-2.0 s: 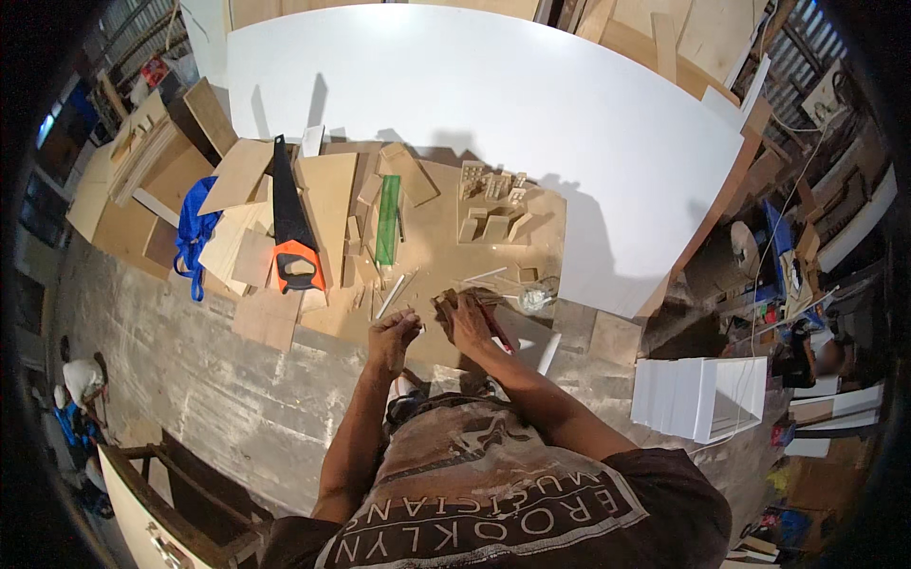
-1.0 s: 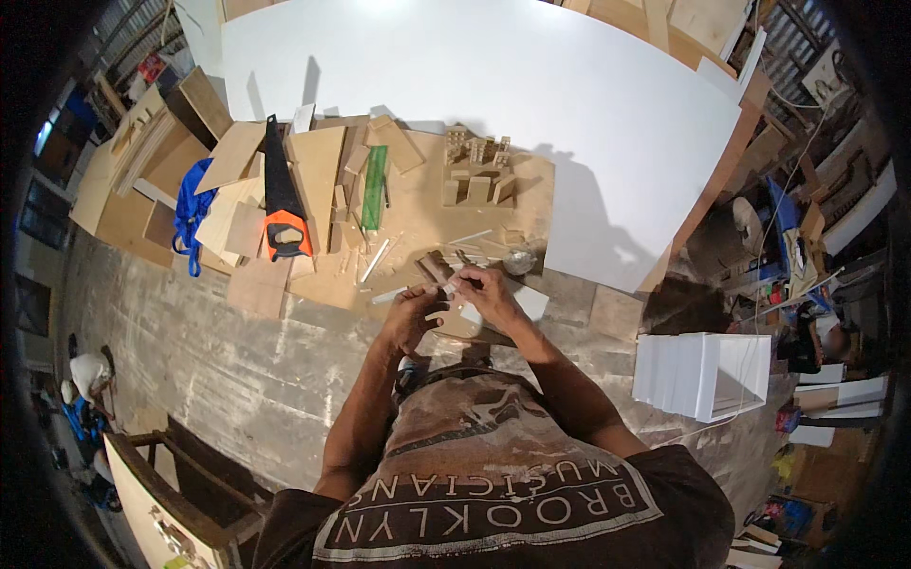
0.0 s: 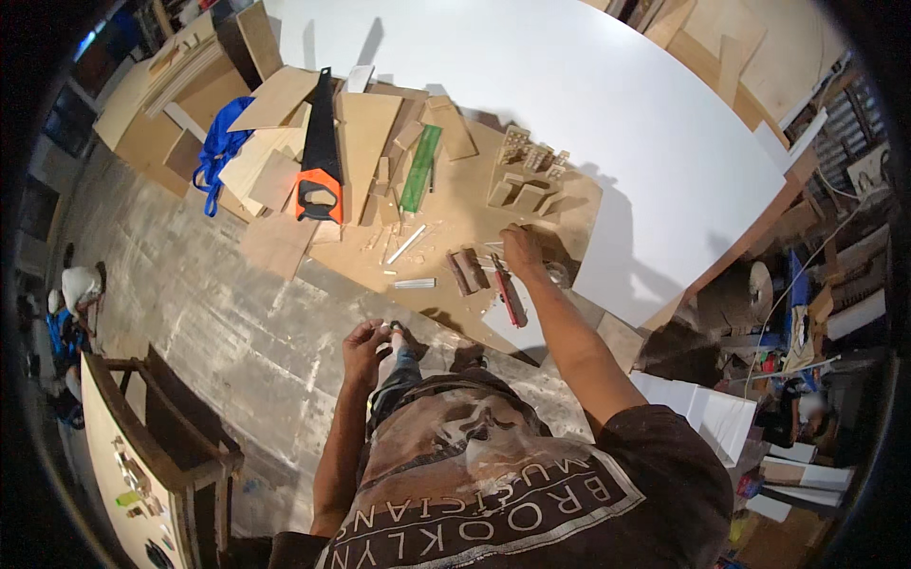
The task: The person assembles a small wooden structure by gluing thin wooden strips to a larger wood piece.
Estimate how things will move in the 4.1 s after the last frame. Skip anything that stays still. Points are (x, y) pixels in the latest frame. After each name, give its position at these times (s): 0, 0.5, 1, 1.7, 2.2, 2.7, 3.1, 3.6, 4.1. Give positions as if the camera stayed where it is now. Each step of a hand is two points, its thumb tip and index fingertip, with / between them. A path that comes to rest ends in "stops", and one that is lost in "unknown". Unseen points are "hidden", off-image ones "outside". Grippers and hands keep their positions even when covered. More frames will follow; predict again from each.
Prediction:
small white wood piece: (384, 326) (407, 260) (434, 255) (416, 259) (389, 283) (365, 312) (364, 309) (364, 299) (376, 277)
thin wooden stick: (495, 243) (488, 237) (450, 255) (492, 253) (519, 249) (504, 228) (488, 225) stops
short white strip: hidden hidden hidden hidden hidden (490, 268) (490, 268) (494, 260) (466, 240)
left hand: (385, 329)/(383, 323) (405, 266)/(405, 260) (434, 255)/(436, 241) (416, 263)/(416, 253) (387, 287)/(387, 282) (365, 316)/(363, 311) (366, 311)/(365, 306) (363, 301)/(363, 295) (373, 280)/(374, 278)
right hand: (509, 238)/(505, 235) (481, 237)/(483, 231) (466, 271)/(466, 261) (495, 255)/(488, 248) (521, 245)/(518, 242) (509, 249)/(505, 247) (514, 262)/(513, 259) (507, 262)/(508, 257) (472, 245)/(470, 239)

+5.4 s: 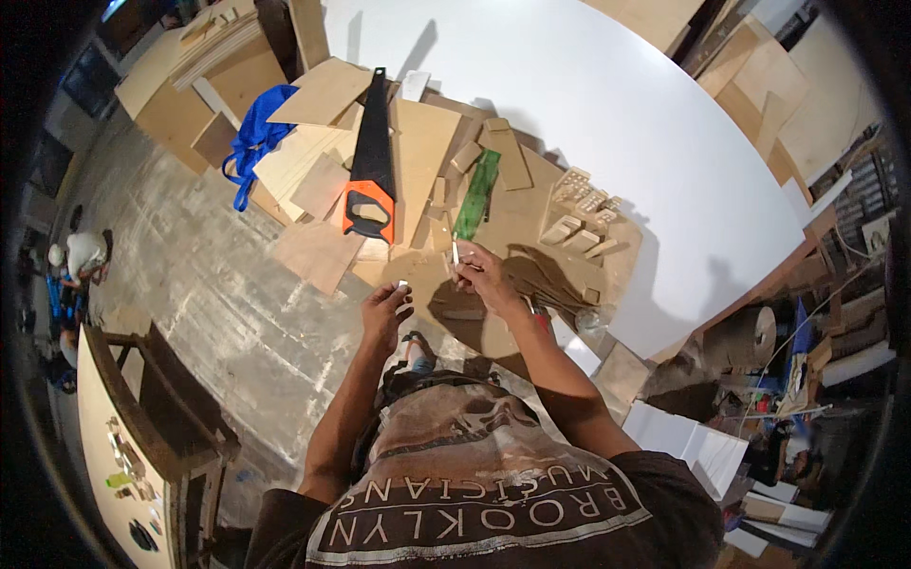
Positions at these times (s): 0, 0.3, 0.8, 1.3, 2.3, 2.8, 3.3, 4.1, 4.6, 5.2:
small white wood piece: (403, 284) (455, 281) (484, 286) (490, 292) (494, 289) (490, 297) stops
long white strip: (455, 252) (470, 264) stops
small thin wood strip: hidden hidden (503, 286) (504, 292) (510, 294) (502, 295) (506, 305) (506, 306) hidden hidden
left hand: (404, 289)/(405, 286) (455, 287)/(456, 281) (482, 293)/(483, 284) (490, 298)/(489, 288) (493, 298)/(493, 281) (490, 300)/(492, 289) (493, 305)/(495, 298) stops
right hand: (460, 267)/(457, 247) (493, 269)/(492, 250) (513, 292)/(512, 290) (513, 300)/(514, 298) (519, 301)/(521, 299) (516, 308)/(519, 305) (519, 315)/(521, 309) (517, 316)/(516, 311) (504, 307)/(507, 301) (501, 306)/(505, 301)

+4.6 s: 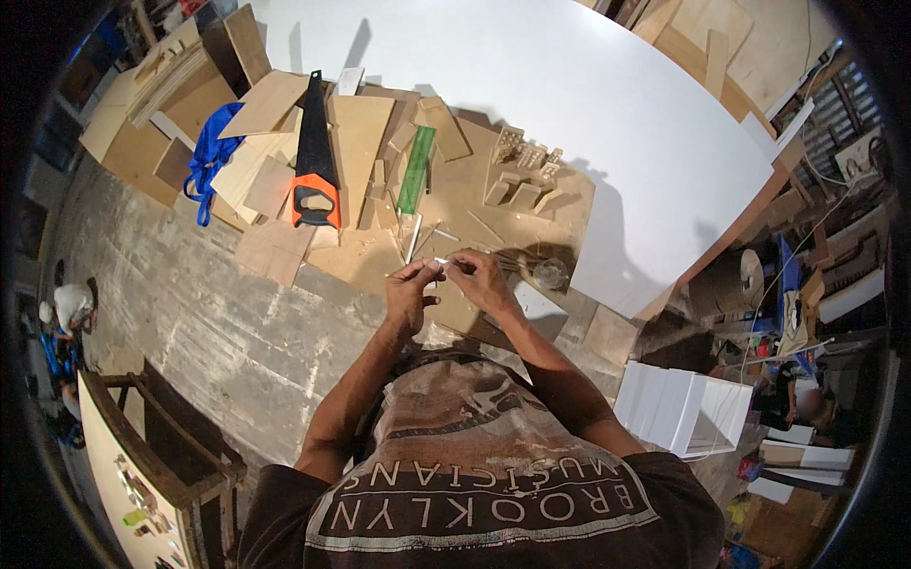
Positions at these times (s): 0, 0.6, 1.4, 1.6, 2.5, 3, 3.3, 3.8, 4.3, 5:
small white wood piece: (440, 263) (437, 263) (459, 270) (459, 286) (415, 304) (421, 306) (422, 304) (406, 308) hidden hidden
red utility knife: hidden hidden hidden hidden (498, 291) (431, 329) stops
left hand: (436, 264)/(439, 264) (436, 268)/(439, 264) (459, 268)/(460, 270) (459, 288)/(456, 290) (420, 307)/(413, 310) (422, 303)/(416, 303) (421, 302)/(416, 300) (405, 311)/(410, 303) (414, 309)/(424, 299) (415, 306)/(422, 301)
right hand: (449, 269)/(453, 263) (445, 268)/(451, 263) (472, 274)/(474, 273) (468, 289)/(469, 286) (489, 303)/(498, 293) (433, 339)/(434, 338) (426, 345)/(431, 334) stops

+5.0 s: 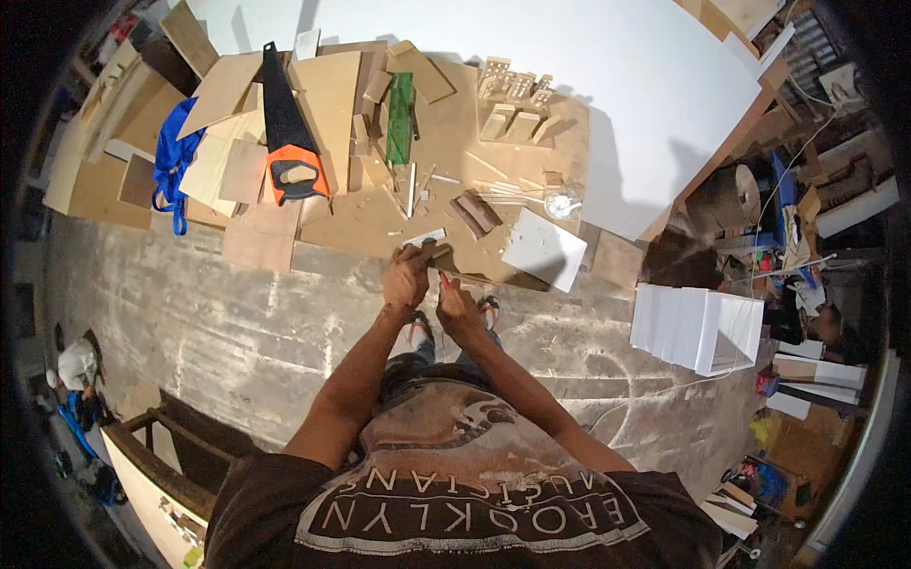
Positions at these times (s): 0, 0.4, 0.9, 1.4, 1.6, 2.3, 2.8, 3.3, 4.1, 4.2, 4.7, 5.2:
small white wood piece: hidden hidden hidden hidden hidden (414, 250) (441, 229) (474, 213) (470, 216) (474, 221) (488, 229) (487, 211)
brown sandpaper block: (475, 213) (475, 213) (475, 213) (475, 213) (475, 213) (472, 210) (460, 217) (504, 214) (498, 212) (498, 213) (515, 233) (519, 196)
red utility knife: (444, 279) (446, 279) (441, 283) (440, 278) (449, 279) (566, 250) stops
left hand: (426, 263)/(432, 256) (426, 259)/(429, 253) (427, 263)/(429, 258) (425, 257)/(428, 253) (416, 257)/(419, 246) (415, 257)/(416, 251) (441, 228)/(440, 220) (473, 210)/(475, 203) (463, 217)/(463, 200) (469, 217)/(469, 203) (487, 222)/(493, 217) (486, 215)/(488, 211)
right hand: (444, 300)/(448, 292) (443, 289)/(451, 288) (443, 293)/(452, 296) (441, 287)/(448, 285) (449, 283)/(453, 278) (481, 228)/(480, 201) (469, 239)/(460, 216) (500, 236)/(494, 211) (500, 226)/(490, 206) (498, 227)/(490, 205) (509, 235)/(501, 218) (514, 208)/(502, 198)

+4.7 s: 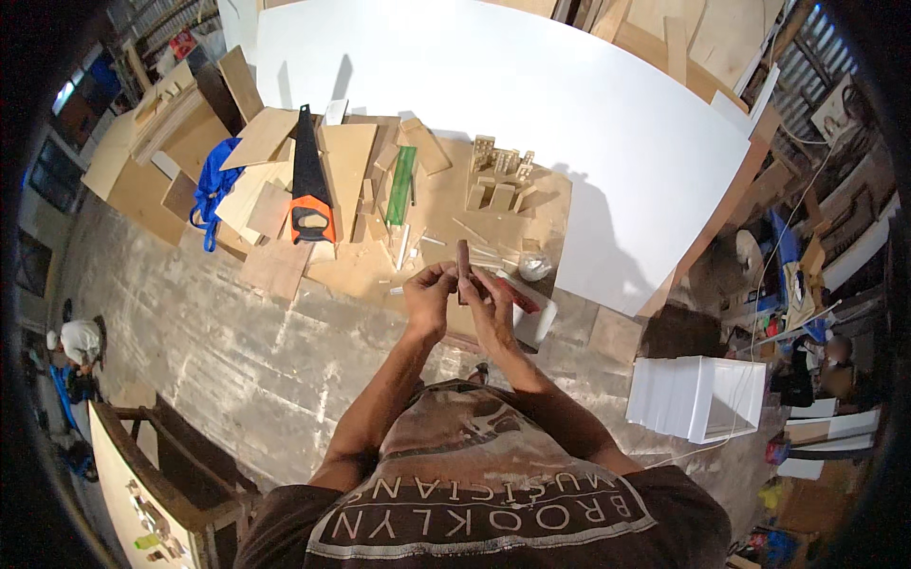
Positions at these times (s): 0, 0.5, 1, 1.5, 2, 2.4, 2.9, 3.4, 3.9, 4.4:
small white wood piece: (454, 275) (455, 260) (454, 262) (455, 265) (451, 255) (449, 257) (456, 268) (458, 275) (457, 271) (464, 263)
brown sandpaper block: (463, 270) (468, 241) (461, 253) (463, 255) (460, 254) (460, 261) (460, 258) (466, 274) (473, 248) (466, 244)
right hand: (464, 276)/(463, 264) (471, 254)/(466, 249) (465, 265)/(465, 253) (461, 277)/(467, 256) (466, 267)/(465, 253) (470, 272)/(470, 259) (467, 274)/(466, 263) (470, 281)/(468, 273) (479, 253)/(471, 242) (471, 264)/(470, 253)

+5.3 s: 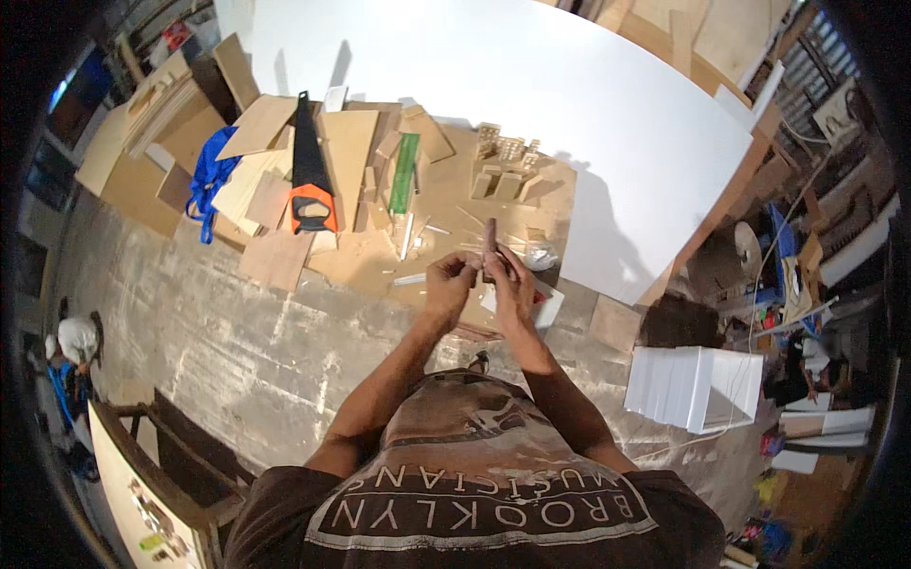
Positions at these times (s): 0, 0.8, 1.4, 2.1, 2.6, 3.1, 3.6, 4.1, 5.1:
small white wood piece: (478, 262) (393, 307) (398, 287) (447, 269) (488, 254) (507, 279) (485, 274) (503, 249) (516, 239)
brown sandpaper block: (490, 248) (465, 260) (470, 259) (476, 259) (476, 259) (476, 259) (476, 259) hidden hidden
glue applicator stick: hidden hidden hidden hidden hidden hidden (538, 257) (544, 240) (534, 239)
left hand: (477, 263)/(481, 264) (396, 306)/(393, 303) (405, 286)/(403, 284) (431, 255)/(429, 248) (492, 252)/(491, 249) (508, 279)/(508, 277) (487, 274)/(487, 271) (495, 250)/(495, 240) (513, 246)/(513, 234)
right hand: (491, 264)/(493, 254) (466, 273)/(464, 256) (417, 250)/(416, 242) (487, 244)/(486, 250) (499, 258)/(498, 251) (529, 272)/(527, 266) (543, 265)/(543, 262) (556, 244)/(556, 240) (549, 238)/(545, 241)

